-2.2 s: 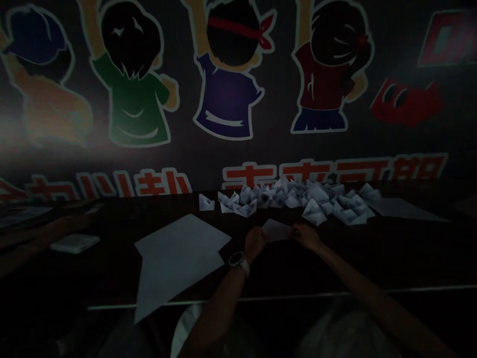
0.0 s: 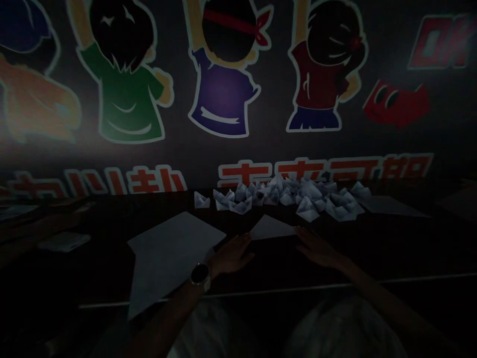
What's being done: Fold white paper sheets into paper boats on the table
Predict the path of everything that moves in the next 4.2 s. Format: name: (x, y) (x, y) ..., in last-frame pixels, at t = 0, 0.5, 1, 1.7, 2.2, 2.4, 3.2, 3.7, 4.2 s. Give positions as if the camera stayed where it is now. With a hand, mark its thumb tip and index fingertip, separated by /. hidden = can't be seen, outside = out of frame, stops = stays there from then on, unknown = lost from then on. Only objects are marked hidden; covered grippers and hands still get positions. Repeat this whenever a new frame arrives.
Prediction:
left hand: (254, 255)/(254, 239) (258, 238)/(256, 236) (265, 235)/(266, 237) (264, 228)/(262, 228) (262, 227)/(260, 228) (262, 228)/(260, 228) (263, 240)/(261, 228) (255, 241)/(256, 229) (256, 237)/(256, 229)
right hand: (296, 247)/(293, 231) (281, 237)/(283, 221) (278, 238)/(277, 238) (279, 227)/(276, 229) (283, 225)/(284, 226) (284, 225)/(284, 226) (284, 223)/(287, 223) (260, 239)/(262, 227) (287, 240)/(294, 229)

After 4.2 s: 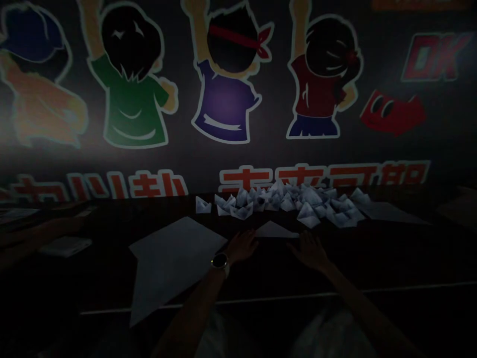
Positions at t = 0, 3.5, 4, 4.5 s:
folded white paper: (272, 231) (265, 261) (259, 257) (257, 256)
left hand: (258, 242)/(258, 233) (265, 227)/(265, 237) (257, 228)/(260, 231) unknown
right hand: (289, 245)/(296, 234) (267, 228)/(266, 226) (259, 249)/(256, 227) (259, 249)/(259, 223)

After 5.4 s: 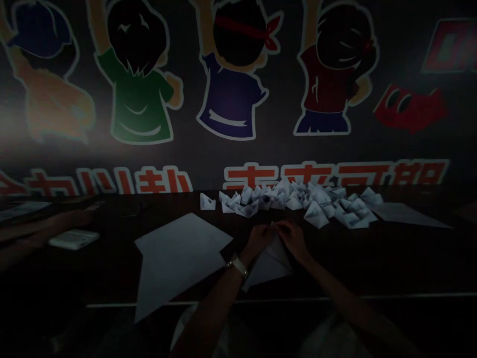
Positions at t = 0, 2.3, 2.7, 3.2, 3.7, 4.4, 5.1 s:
folded white paper: (269, 263) (277, 213) (270, 203) (277, 215) (269, 243) (273, 264) (274, 267)
left hand: (274, 226)/(271, 238) (277, 232)/(278, 223) (274, 228)/(272, 234) (272, 223)/(273, 224) (266, 221)/(268, 225) (267, 228)/(272, 231) (266, 229)/(271, 233)
right hand: (276, 226)/(276, 225) (277, 228)/(279, 233) (276, 228)/(277, 240) (270, 236)/(268, 237) (286, 218)/(275, 229) (273, 235)/(267, 229) (273, 242)/(268, 237)

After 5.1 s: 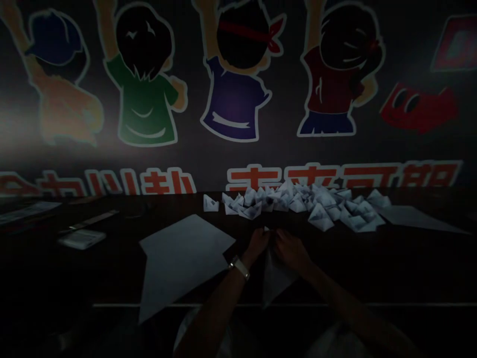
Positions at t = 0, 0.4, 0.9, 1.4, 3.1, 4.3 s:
folded white paper: (277, 271) (279, 272) (279, 268) (279, 270) (279, 242) (276, 237)
left hand: (269, 232)/(274, 235) (274, 229)/(278, 237) (279, 231)/(277, 242) (276, 230)/(272, 243) (271, 223)/(273, 218) (275, 228)/(268, 213)
right hand: (277, 245)/(271, 239) (280, 234)/(277, 235) (282, 228)/(280, 232) (278, 231)/(275, 232) (282, 230)/(276, 231) (276, 233)/(269, 227)

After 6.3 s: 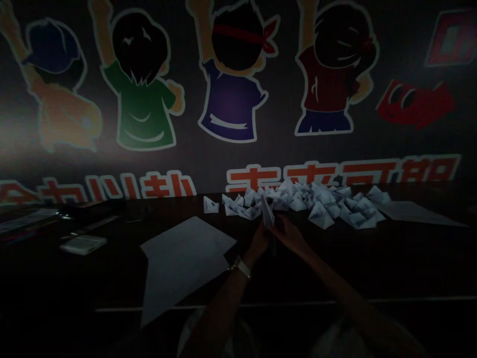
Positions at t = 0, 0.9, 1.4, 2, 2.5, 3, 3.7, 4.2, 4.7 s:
folded white paper: (269, 222) (273, 226) (270, 222) (271, 220) (270, 218) (263, 230) (268, 249) (267, 240) (272, 228)
left hand: (275, 230)/(273, 219) (259, 221)/(264, 217) (256, 219)/(261, 221) (266, 222)/(269, 223) (265, 221)/(267, 220) (258, 216)/(259, 219) (266, 228)/(266, 234) (259, 223)/(261, 224) (261, 220)/(260, 230)
right hand: (272, 227)/(274, 216) (289, 225)/(284, 220) (274, 229)/(269, 233) (273, 229)/(272, 235) (271, 234)/(269, 238) (271, 245)/(272, 255) (275, 236)/(273, 240) (275, 233)/(274, 239) (280, 224)/(279, 233)

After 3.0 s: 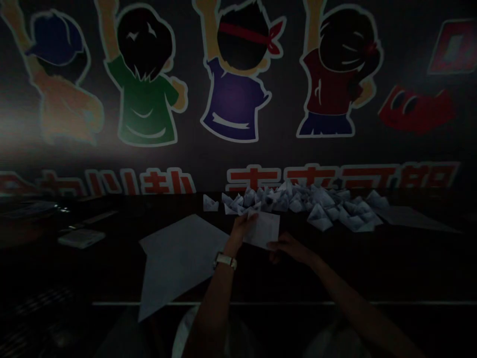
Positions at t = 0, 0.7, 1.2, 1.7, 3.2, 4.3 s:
folded white paper: (262, 230) (266, 249) (265, 240) (270, 228) (275, 229) (274, 238)
left hand: (257, 215)/(257, 219) (265, 228)/(264, 234) (258, 223)/(259, 224) (260, 220)/(259, 230) (267, 230)/(268, 218) (265, 233)/(262, 236)
right hand: (269, 245)/(269, 254) (273, 236)/(271, 240) (274, 233)/(272, 239) (279, 225)/(277, 233) (285, 226)/(284, 229) (283, 232)/(282, 233)

